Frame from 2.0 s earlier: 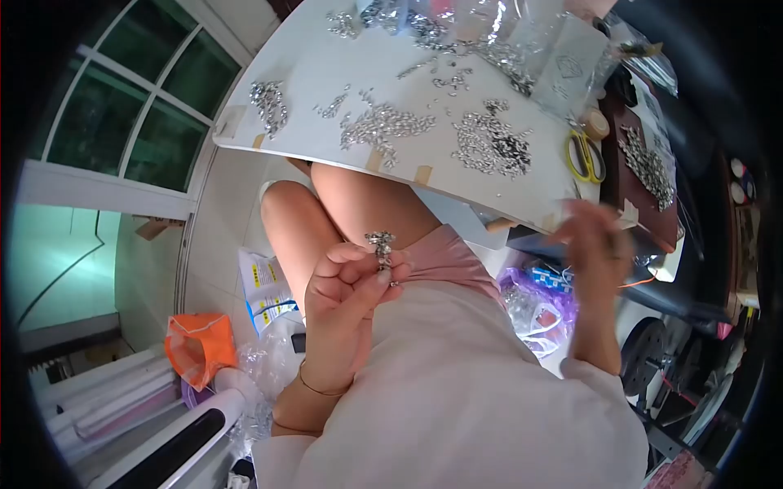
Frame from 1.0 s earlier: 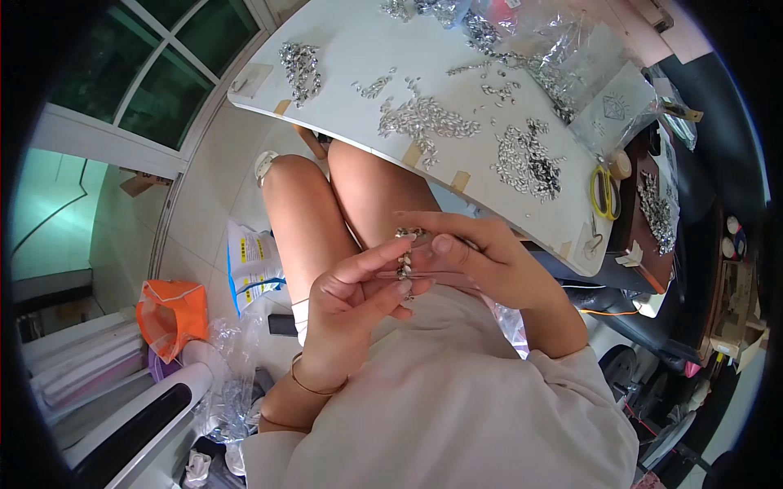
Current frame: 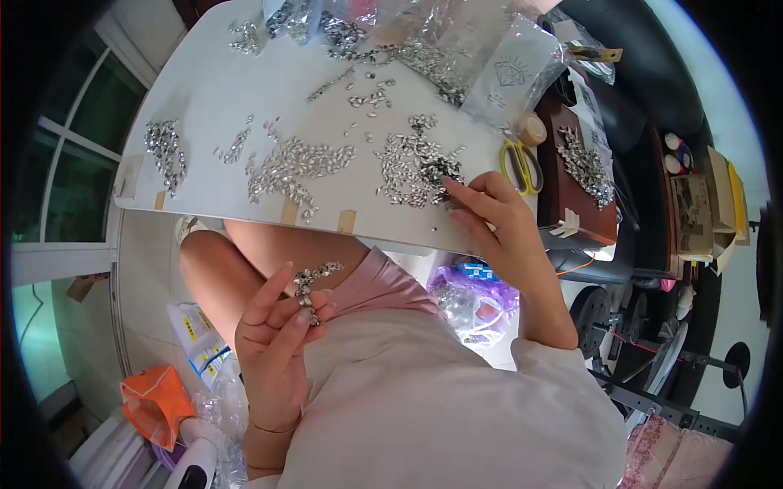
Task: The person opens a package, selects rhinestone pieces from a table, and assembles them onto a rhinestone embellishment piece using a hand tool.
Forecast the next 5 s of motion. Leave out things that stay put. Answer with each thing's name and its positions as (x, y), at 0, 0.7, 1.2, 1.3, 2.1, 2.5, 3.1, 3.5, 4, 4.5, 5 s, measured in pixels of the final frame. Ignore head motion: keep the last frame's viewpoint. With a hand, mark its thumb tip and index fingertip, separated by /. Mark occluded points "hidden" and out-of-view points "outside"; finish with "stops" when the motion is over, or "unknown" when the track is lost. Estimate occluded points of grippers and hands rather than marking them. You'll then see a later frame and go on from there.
silver rhinestone embellishment piece: (307, 286) (302, 288) (302, 287) (303, 287) (304, 290) (307, 294) (311, 293) (311, 291) (319, 308) (334, 351) (349, 373)
small flat hand tool with tape-wrapped handle: hidden hidden hidden hidden hidden hidden hidden hidden hidden (373, 345) (388, 337)
left hand: (300, 313)/(286, 264) (290, 309)/(280, 264) (293, 311)/(280, 262) (293, 312)/(280, 262) (292, 316)/(279, 263) (298, 318)/(282, 265) (301, 318)/(289, 267) (300, 315)/(288, 264) (310, 334)/(298, 279) (319, 363)/(309, 305) (327, 375)/(326, 318)
right hand: (460, 216)/(450, 187) (448, 188)/(439, 167) (446, 191)/(435, 170) (446, 191)/(435, 170) (447, 188)/(432, 168) (445, 194)/(431, 172) (453, 197)/(437, 170) (445, 194)/(431, 177) (418, 262)/(382, 252) (385, 344)/(344, 351) (397, 348)/(358, 373)

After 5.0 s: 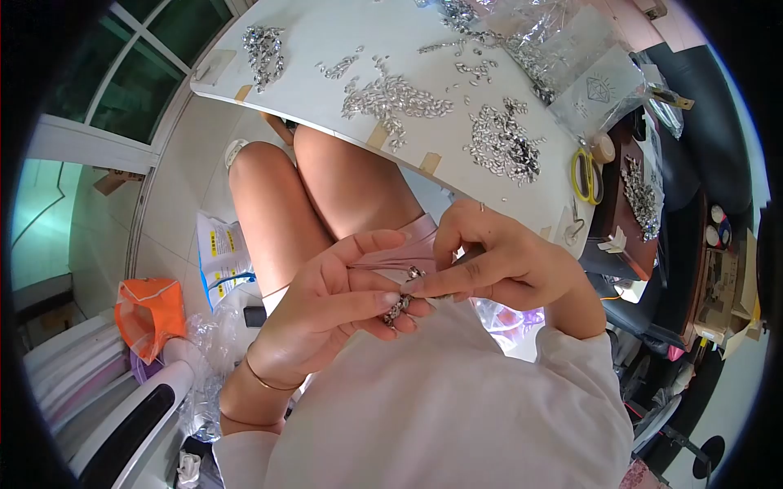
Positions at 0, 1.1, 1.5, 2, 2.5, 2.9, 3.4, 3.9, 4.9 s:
silver rhinestone embellishment piece: (401, 298) (404, 270) (376, 246) (359, 240) (357, 243) (348, 244) (339, 246) (342, 236) (341, 245)
small flat hand tool with tape-wrapped handle: (462, 263) (445, 289) (433, 268) (398, 290) (396, 291) (393, 302) (380, 300) (391, 270) (384, 273)
left hand: (382, 291)/(393, 238) (385, 292)/(375, 227) (364, 277)/(336, 215) (351, 276)/(291, 228) (356, 281)/(290, 240) (353, 283)/(289, 267) (347, 282)/(281, 272) (334, 270)/(281, 244) (337, 284)/(280, 270)
right hand: (462, 282)/(424, 290) (463, 286)/(426, 282) (449, 265)/(428, 271) (393, 261)/(385, 288) (392, 254)/(381, 288) (387, 253)/(372, 292) (371, 258)/(339, 272) (390, 270)/(385, 257) (383, 278)/(371, 266)

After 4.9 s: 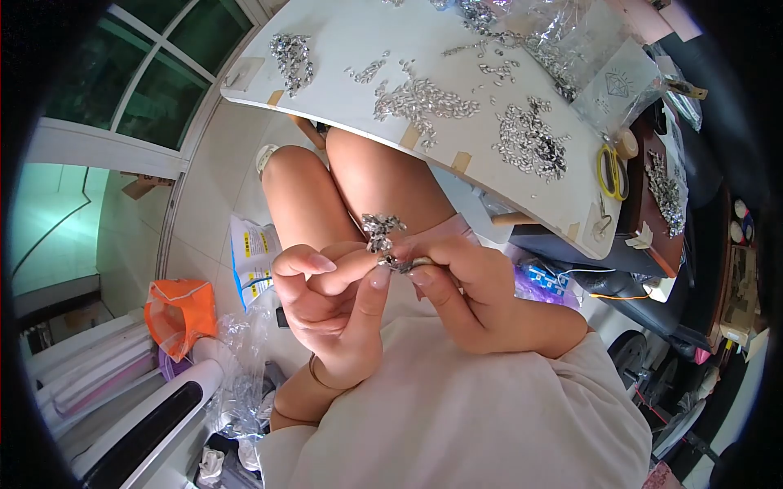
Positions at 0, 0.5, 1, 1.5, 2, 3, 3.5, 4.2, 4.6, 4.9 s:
silver rhinestone embellishment piece: (380, 237) (375, 235) (378, 238) (379, 232) (378, 226) (368, 213) (333, 202) (324, 197) (322, 196) (325, 202)
small flat hand tool with tape-wrapped handle: (421, 264) (417, 263) (426, 279) (424, 287) (443, 266) (487, 108) (394, 88) (392, 55) (390, 56) (394, 74)
left hand: (376, 274)/(322, 260) (381, 275)/(323, 269) (374, 273)/(315, 256) (376, 268)/(320, 255) (361, 258)/(323, 234) (360, 230)/(343, 210) (332, 223)/(320, 216) (324, 219)/(313, 205) (321, 217)/(306, 198) (319, 221)/(307, 195)
right hand: (420, 269)/(409, 257) (416, 272)/(409, 250) (421, 251)/(403, 269) (413, 245)/(372, 252) (433, 224)/(421, 251) (494, 116)/(469, 92) (404, 92)/(385, 81) (403, 56)/(390, 50) (400, 56)/(386, 52) (405, 59)/(385, 55)

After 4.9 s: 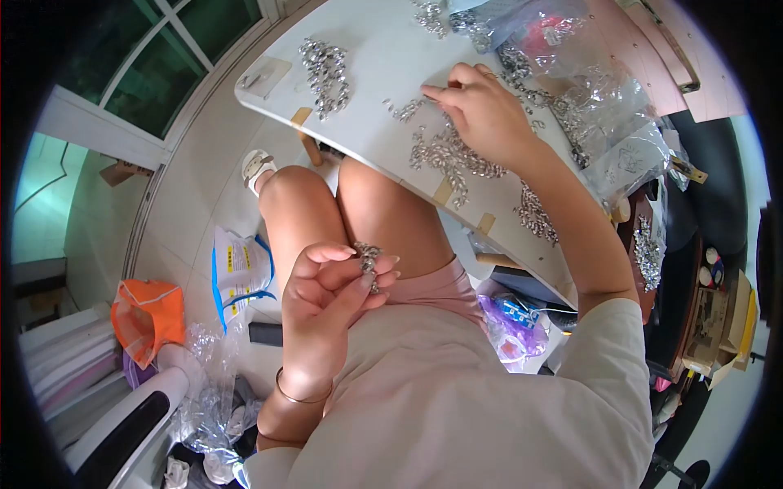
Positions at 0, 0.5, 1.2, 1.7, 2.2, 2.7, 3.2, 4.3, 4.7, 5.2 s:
silver rhinestone embellishment piece: (368, 260) (394, 296) (421, 393) (421, 399) (420, 393) (421, 354) (413, 344) (390, 348) (388, 343) (388, 341)
small flat hand tool with tape-wrapped handle: (443, 124) (463, 190) (491, 345) (490, 351) (490, 349) (480, 353) (466, 349) (443, 375) (426, 372) (426, 368)
left hand: (360, 280)/(349, 250) (381, 309)/(371, 264) (418, 387)/(437, 335) (421, 394)/(436, 344) (418, 390)/(433, 337) (414, 376)/(389, 320) (404, 365)/(362, 325) (388, 369)/(339, 365) (394, 364)/(339, 373) (394, 365)/(329, 369)
right hand: (450, 106)/(430, 96) (465, 266)/(426, 263) (484, 375)/(455, 397) (485, 379)/(457, 403) (487, 372)/(453, 400) (495, 351)/(466, 350) (482, 348)/(483, 343) (444, 350)/(407, 361) (422, 342)/(390, 359) (421, 334)/(381, 357)

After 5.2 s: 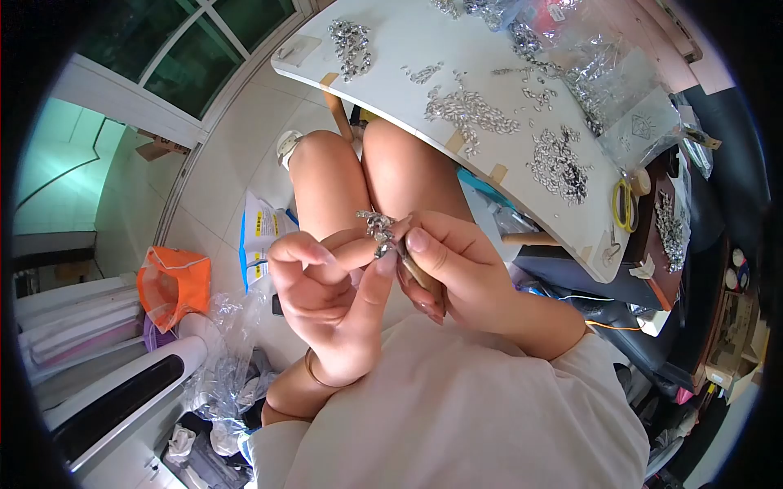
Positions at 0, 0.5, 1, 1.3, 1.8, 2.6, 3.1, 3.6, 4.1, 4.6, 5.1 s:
small flat hand tool with tape-wrapped handle: (420, 269) (422, 272) (449, 260) (454, 259) (450, 248) (415, 259) (417, 257) (427, 246) (418, 254) (406, 254) (407, 256)
left hand: (387, 263)/(319, 251) (385, 264)/(329, 247) (372, 251)/(340, 213) (384, 243)/(351, 205) (362, 240)/(327, 202) (373, 251)/(337, 212) (378, 249)/(337, 209) (373, 248)/(333, 215) (367, 250)/(340, 201) (366, 252)/(337, 210) (370, 255)/(337, 213)
right hand: (414, 227)/(375, 255) (417, 230)/(375, 245) (402, 265)/(397, 230) (405, 259)/(402, 245) (447, 253)/(444, 245) (424, 253)/(427, 241) (427, 255)/(426, 241) (426, 255)/(415, 237) (427, 260)/(419, 230) (421, 249)/(420, 233) (417, 243)/(422, 240)

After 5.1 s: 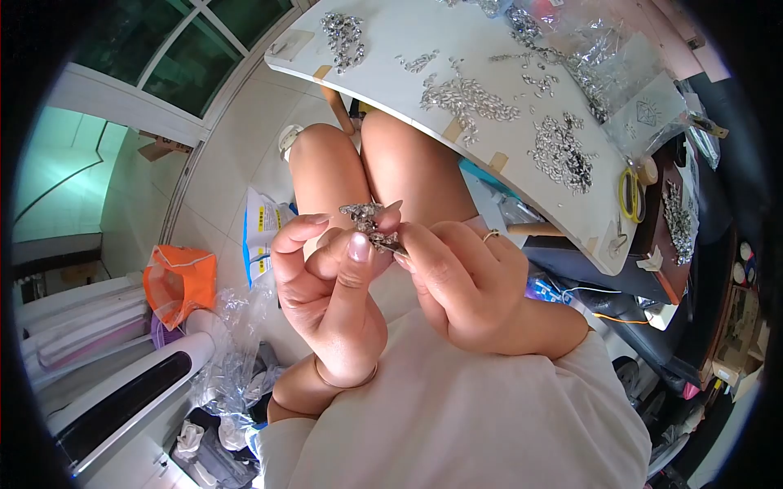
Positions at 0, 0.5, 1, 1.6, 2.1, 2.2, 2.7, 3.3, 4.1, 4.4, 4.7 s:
silver rhinestone embellishment piece: (367, 224) (365, 218) (356, 208) (354, 206) (354, 211) (354, 212) (376, 207) (384, 207) (384, 211) (387, 219) (383, 209)
small flat hand tool with tape-wrapped handle: (396, 249) (394, 243) (382, 229) (386, 221) (420, 239) (418, 239) (433, 237) (429, 233) (447, 236) (449, 232) (444, 236)
left hand: (355, 250)/(320, 208) (353, 248)/(313, 217) (343, 236)/(309, 214) (336, 228)/(302, 207) (337, 235)/(309, 205) (336, 233)/(310, 205) (364, 216)/(333, 186) (371, 227)/(340, 187) (378, 241)/(344, 212) (382, 246)/(348, 219) (380, 238)/(340, 202)
right hand: (407, 236)/(411, 232) (406, 254)/(405, 226) (391, 231)/(399, 217) (389, 232)/(387, 212) (388, 243)/(383, 219) (387, 244)/(383, 223) (399, 243)/(395, 224) (403, 236)/(399, 213) (419, 238)/(421, 219) (429, 243)/(422, 231) (416, 240)/(411, 216)

